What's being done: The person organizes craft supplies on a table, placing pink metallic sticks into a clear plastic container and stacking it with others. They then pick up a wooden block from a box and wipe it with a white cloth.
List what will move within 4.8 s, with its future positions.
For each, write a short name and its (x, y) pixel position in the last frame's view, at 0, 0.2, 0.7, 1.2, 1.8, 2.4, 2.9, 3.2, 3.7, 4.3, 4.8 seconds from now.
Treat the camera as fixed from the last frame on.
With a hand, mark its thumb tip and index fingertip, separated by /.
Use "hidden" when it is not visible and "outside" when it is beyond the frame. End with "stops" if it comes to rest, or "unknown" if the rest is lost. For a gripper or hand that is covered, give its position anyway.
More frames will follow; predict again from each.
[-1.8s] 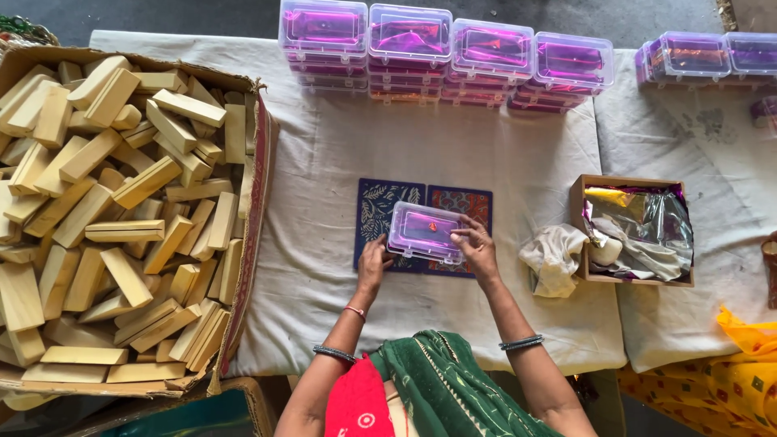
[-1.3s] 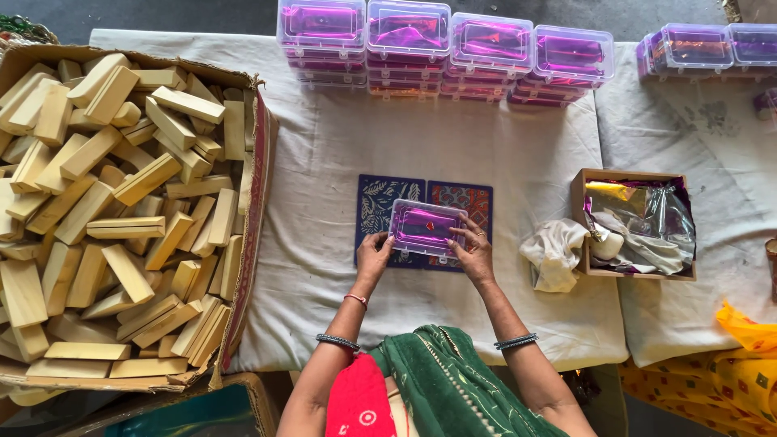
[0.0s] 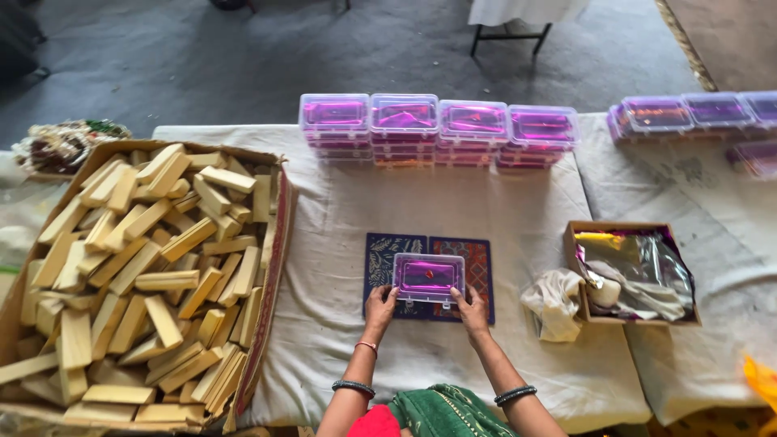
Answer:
clear plastic container with pink metallic sticks: (429, 278) (428, 276) (391, 223) (331, 177) (320, 174) (325, 177) stops
left hand: (397, 286)/(393, 286) (394, 286)/(391, 285) (381, 304)/(362, 289) (382, 306)/(361, 290) (376, 309)/(355, 291) (377, 311)/(358, 293) (379, 311)/(360, 292) (358, 282)/(349, 275) (315, 208)/(315, 206) stops
right hand: (452, 288)/(459, 280) (452, 287)/(458, 280) (419, 235)/(424, 230) (357, 188)/(366, 182) (352, 187)/(358, 187) (377, 245)/(383, 224) (341, 214)/(334, 189) (348, 209)/(334, 191) (341, 199)/(336, 187) stops

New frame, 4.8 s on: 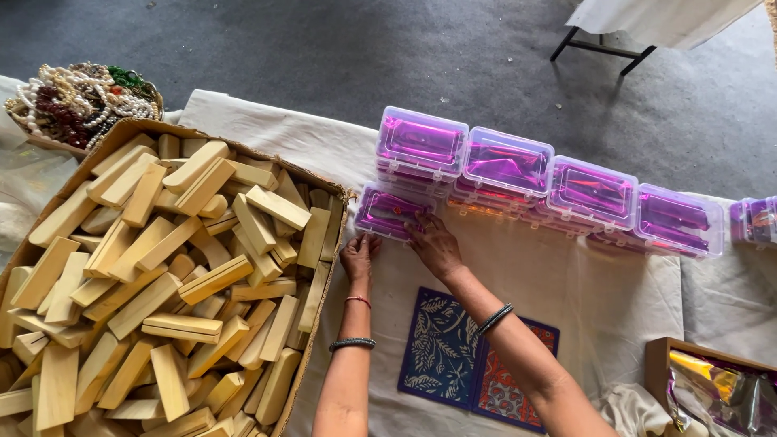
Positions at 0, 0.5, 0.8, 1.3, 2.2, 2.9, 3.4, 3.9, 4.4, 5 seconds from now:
clear plastic container with pink metallic sticks: (392, 214) (395, 214) (395, 212) (396, 214) (406, 227) stops
white cloth: (631, 410) (631, 410) (631, 410) (631, 410) (631, 410) (642, 430) (633, 429) (524, 382) (607, 423) (613, 416)
left hand: (367, 234)/(368, 231) (376, 236)/(370, 238) (377, 233)/(371, 237) (393, 303)/(391, 303) outside/(431, 430) outside/(451, 431) outside/(453, 434) outside/(456, 435) outside outside
right hand: (408, 242)/(406, 223) (408, 242)/(408, 224) (406, 247)/(407, 224) (409, 246)/(407, 225) (529, 432)/(539, 404) outside/(628, 425) outside (537, 412)/(538, 397) outside outside

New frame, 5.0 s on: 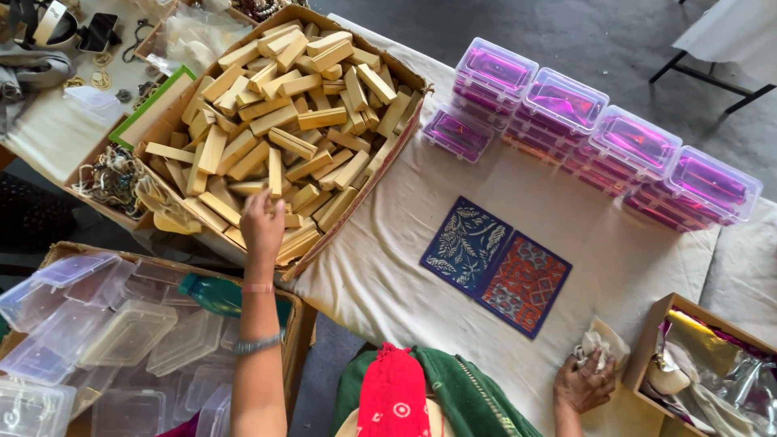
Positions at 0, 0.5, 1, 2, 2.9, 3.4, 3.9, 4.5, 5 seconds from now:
white cloth: (600, 346) (597, 352) (538, 322) (487, 263) (501, 264) (498, 274) (496, 266) (493, 259) (506, 268)
wooden block: (274, 172) (271, 174) (429, 234) (488, 251) (484, 265) (489, 263) (492, 260) (488, 268) (486, 274)
left hand: (283, 204)/(270, 193) (280, 179)/(267, 172) (407, 216)/(433, 220) (464, 232)/(498, 251) (484, 257)/(502, 264) (488, 246)/(501, 265) (487, 246)/(502, 253) (485, 256)/(494, 256) (499, 266)/(507, 274)
right hand: (574, 356)/(597, 350) (571, 358)/(591, 349) (547, 320)/(562, 315) (473, 289)/(482, 276) (493, 285)/(505, 273) (505, 268)/(506, 266) (489, 285)/(499, 265) (486, 287)/(497, 273) (517, 260)/(512, 256)

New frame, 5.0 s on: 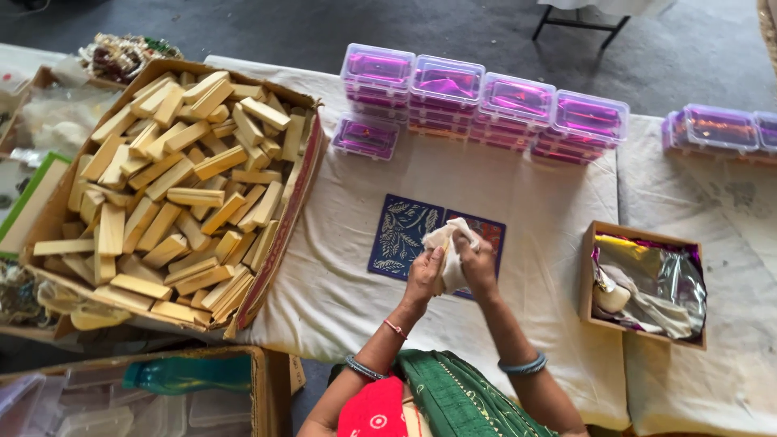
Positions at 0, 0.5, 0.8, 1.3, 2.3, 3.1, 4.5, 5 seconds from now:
white cloth: (452, 246) (441, 278) (470, 278) (462, 240) (455, 237) (454, 234) (452, 263) (445, 263)
wooden block: (437, 259) (433, 248) (440, 269) (451, 251) hidden hidden (439, 258) hidden
left hand: (441, 248)/(452, 253) (423, 240)/(420, 218) (429, 241)/(434, 243) (443, 248)/(456, 244) (435, 249)/(452, 245) (442, 233)/(453, 237) (436, 246)/(452, 257) (420, 245)/(437, 250)
right hand: (456, 237)/(451, 235) (431, 271)/(432, 263) (457, 275)/(452, 264) (458, 263)/(472, 244) (455, 254)/(452, 237) (456, 239)/(459, 234) (445, 263)/(450, 265) (446, 279)/(445, 262)

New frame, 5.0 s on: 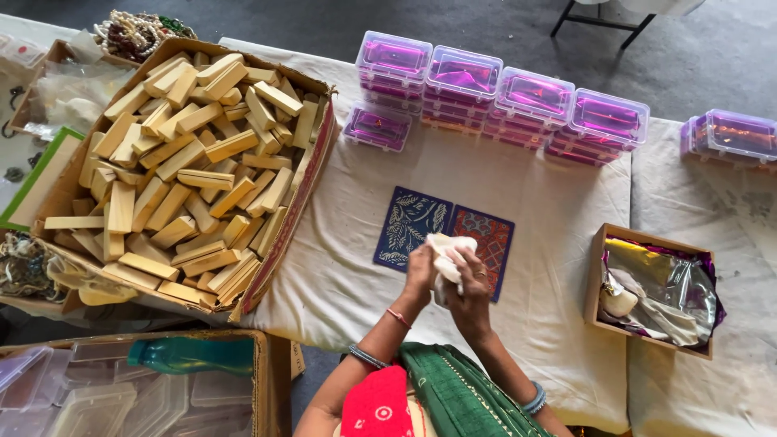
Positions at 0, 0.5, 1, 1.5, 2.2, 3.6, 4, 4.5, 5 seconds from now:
white cloth: (449, 257) (436, 248) (454, 234) (441, 239) (451, 236) (454, 239) (440, 249) (470, 238) (461, 243)
wooden block: hidden hidden hidden hidden (440, 264) hidden (432, 243) (443, 263) (447, 264)
left hand: (425, 238)/(441, 244) (423, 236)/(442, 237) (435, 231)/(452, 237) (428, 225)/(447, 234) (437, 230)/(453, 243) (432, 225)/(449, 218) (424, 228)/(440, 217) (438, 233)/(455, 244) (454, 237)/(460, 243)
right hand: (449, 273)/(450, 257) (433, 274)/(438, 246) (456, 253)/(460, 230) (444, 241)/(447, 231) (450, 231)/(451, 223) (440, 257)/(444, 231) (428, 277)/(429, 249) (468, 247)/(471, 230) (462, 227)/(457, 227)

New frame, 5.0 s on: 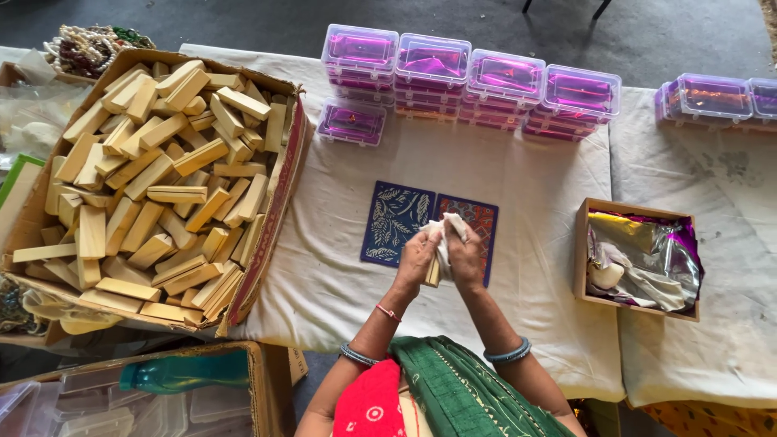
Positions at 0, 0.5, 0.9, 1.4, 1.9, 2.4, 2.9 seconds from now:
white cloth: (446, 238) (430, 261) (464, 234) (441, 268) (505, 272) (492, 283) (486, 290)
wooden block: (433, 261) (421, 244) (442, 237) (447, 230) (433, 237) (431, 241) (436, 236)
left hand: (439, 233)/(445, 238) (407, 224)/(409, 226) (427, 234)/(431, 226) (440, 236)/(439, 223) (425, 244)/(423, 233) (419, 251)/(417, 239) (419, 246)/(432, 223)
right hand: (446, 222)/(440, 222) (424, 268)/(429, 253) (471, 222)/(466, 220) (445, 254)/(444, 249) (514, 255)/(521, 255) (491, 297)/(495, 275) (477, 296)/(482, 277)

